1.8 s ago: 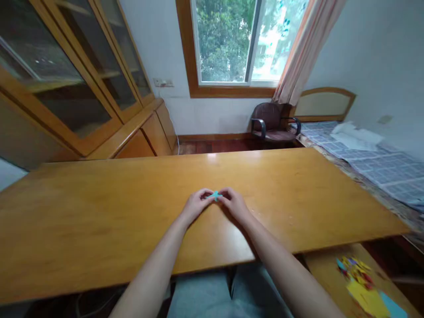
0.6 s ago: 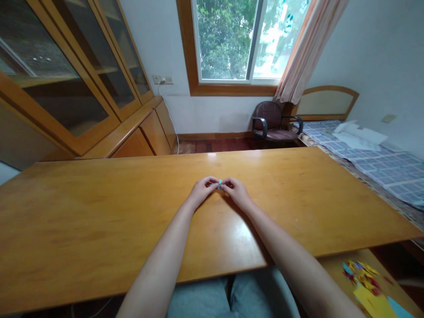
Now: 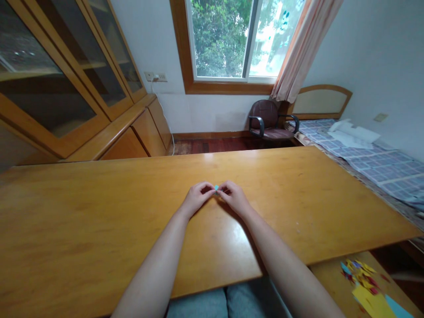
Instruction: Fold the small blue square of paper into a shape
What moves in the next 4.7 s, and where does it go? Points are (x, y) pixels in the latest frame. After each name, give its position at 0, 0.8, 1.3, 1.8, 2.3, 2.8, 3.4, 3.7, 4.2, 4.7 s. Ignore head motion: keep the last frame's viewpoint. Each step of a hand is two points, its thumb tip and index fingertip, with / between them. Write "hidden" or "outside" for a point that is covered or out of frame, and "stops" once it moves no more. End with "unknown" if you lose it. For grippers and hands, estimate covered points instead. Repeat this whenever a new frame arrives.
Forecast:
left hand: (215, 191)/(215, 191) (215, 191)/(214, 191) (214, 189)/(213, 187) (212, 188)/(211, 181) (214, 189)/(214, 184) (213, 188)/(214, 180) (214, 187)/(212, 189) (216, 189)/(215, 192) (215, 188)/(214, 193) (211, 184)/(210, 188)
right hand: (217, 191)/(218, 192) (217, 192)/(218, 192) (219, 190)/(220, 184) (222, 187)/(222, 182) (218, 190)/(219, 183) (219, 189)/(218, 184) (222, 186)/(221, 181) (218, 189)/(219, 183) (221, 187)/(224, 184) (222, 187)/(225, 183)

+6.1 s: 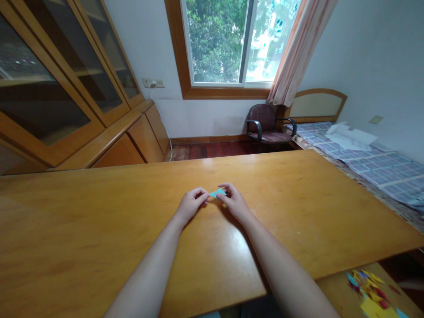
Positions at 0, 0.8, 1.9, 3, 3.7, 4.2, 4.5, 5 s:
left hand: (209, 195)/(207, 199) (212, 198)/(214, 192) (210, 194)/(212, 196) (210, 196)/(211, 199) (212, 196)/(213, 197) (211, 195)/(212, 200) stops
right hand: (218, 195)/(218, 188) (220, 193)/(220, 187) (216, 196)/(214, 194) (217, 195)/(217, 197) stops

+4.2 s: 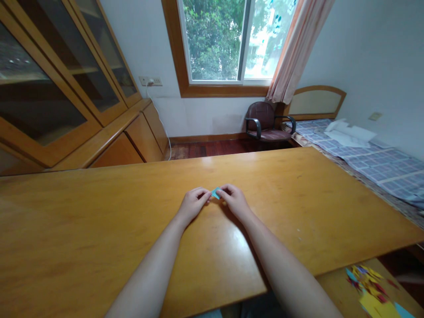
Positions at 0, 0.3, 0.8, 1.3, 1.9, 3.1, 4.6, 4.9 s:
left hand: (211, 194)/(212, 199) (211, 194)/(211, 200) (211, 195)/(211, 199) (211, 194)/(211, 197) (211, 194)/(211, 195) (208, 195)/(210, 188) (211, 197)/(212, 197) (211, 196)/(211, 197)

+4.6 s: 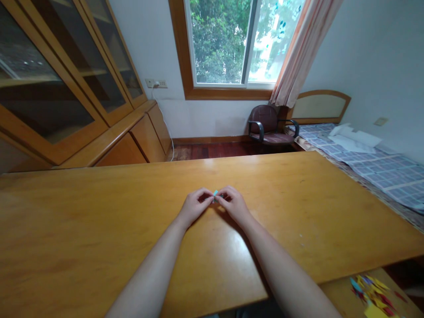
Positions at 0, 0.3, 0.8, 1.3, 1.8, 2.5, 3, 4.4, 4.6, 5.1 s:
left hand: (213, 199)/(214, 199) (213, 198)/(213, 199) (209, 195)/(208, 196) (212, 196)/(211, 195) (213, 196)/(211, 199) (211, 193)/(211, 194) (214, 197)/(213, 196) (210, 193)/(211, 186) (209, 193)/(209, 186) (206, 189)/(205, 183)
right hand: (216, 198)/(216, 198) (217, 198)/(217, 199) (223, 193)/(222, 195) (220, 196)/(220, 190) (219, 197)/(218, 192) (220, 195)/(219, 191) stops

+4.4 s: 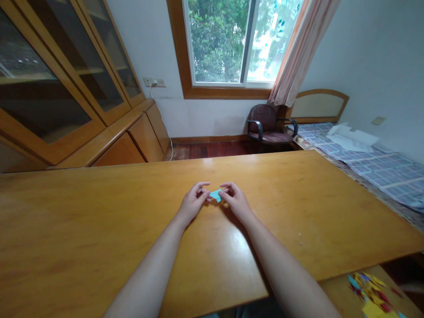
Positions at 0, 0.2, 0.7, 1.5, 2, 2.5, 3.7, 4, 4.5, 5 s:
left hand: (209, 193)/(210, 186) (208, 192)/(208, 185) (205, 188)/(203, 183) (207, 190)/(209, 190) (207, 190)/(208, 192) (207, 190)/(208, 192) (208, 192)/(208, 195) stops

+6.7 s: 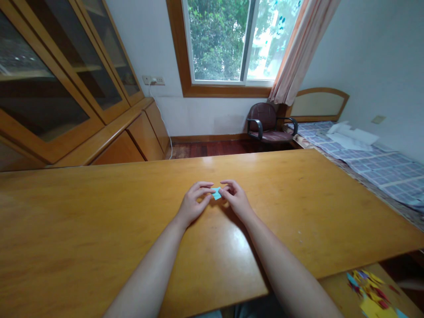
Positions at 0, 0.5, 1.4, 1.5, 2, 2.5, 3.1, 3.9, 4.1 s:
left hand: (210, 195)/(216, 194) (211, 195)/(215, 194) (212, 195)/(214, 194) (212, 195)/(214, 195) (211, 193)/(212, 194) (210, 192)/(211, 192) (211, 193)/(209, 188) (213, 195)/(214, 201) (212, 193)/(213, 199)
right hand: (221, 190)/(221, 184) (221, 191)/(219, 188) (217, 194)/(216, 195) (217, 195)/(216, 195) (218, 193)/(217, 195) (221, 190)/(220, 185) stops

